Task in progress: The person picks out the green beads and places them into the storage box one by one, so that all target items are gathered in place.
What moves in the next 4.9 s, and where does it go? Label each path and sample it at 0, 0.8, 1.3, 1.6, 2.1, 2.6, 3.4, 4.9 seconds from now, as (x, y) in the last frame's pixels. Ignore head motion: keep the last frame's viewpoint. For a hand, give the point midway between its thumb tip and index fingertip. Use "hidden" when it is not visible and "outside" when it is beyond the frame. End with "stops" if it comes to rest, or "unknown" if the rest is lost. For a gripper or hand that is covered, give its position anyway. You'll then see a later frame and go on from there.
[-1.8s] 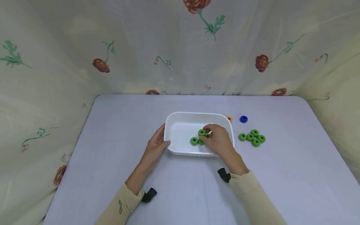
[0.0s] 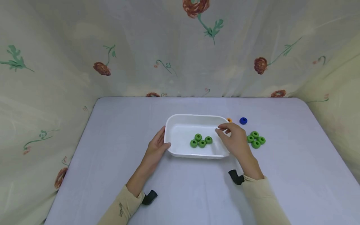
right hand: (219, 128) (257, 140) (258, 143) stops

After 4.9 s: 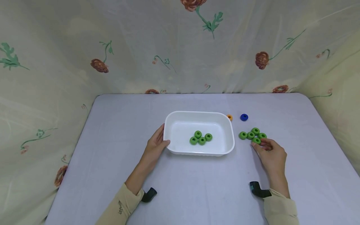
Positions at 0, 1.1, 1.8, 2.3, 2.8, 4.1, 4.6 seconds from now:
green bead: (256, 141) (250, 135) (234, 131) (224, 130) (215, 128) (204, 130) (204, 131)
right hand: (256, 140) (249, 135) (234, 130) (225, 130) (217, 128) (206, 130) (206, 131)

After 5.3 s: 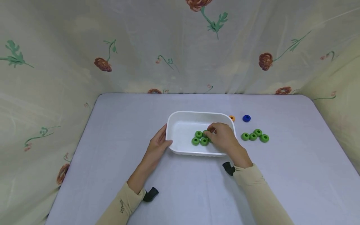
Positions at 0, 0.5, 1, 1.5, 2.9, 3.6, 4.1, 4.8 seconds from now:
right hand: (208, 131) (214, 126) (232, 125) (256, 135) (266, 138) (263, 137) stops

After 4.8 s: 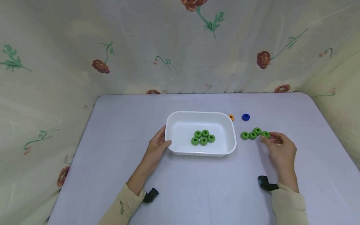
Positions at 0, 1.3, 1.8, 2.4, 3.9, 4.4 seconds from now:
green bead: (265, 134) (220, 129) (204, 128) (191, 131) stops
right hand: (264, 134) (221, 129) (206, 128) (194, 131) (203, 124) (228, 121)

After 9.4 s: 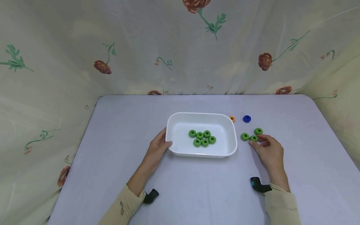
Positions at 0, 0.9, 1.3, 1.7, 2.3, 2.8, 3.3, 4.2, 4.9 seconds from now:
green bead: (254, 138) (255, 140) (255, 138) (251, 136) (234, 133) (218, 133) (200, 135) (190, 139) (190, 140)
right hand: (253, 137) (254, 138) (254, 136) (251, 135) (234, 132) (220, 133) (203, 135) (193, 138) (193, 139)

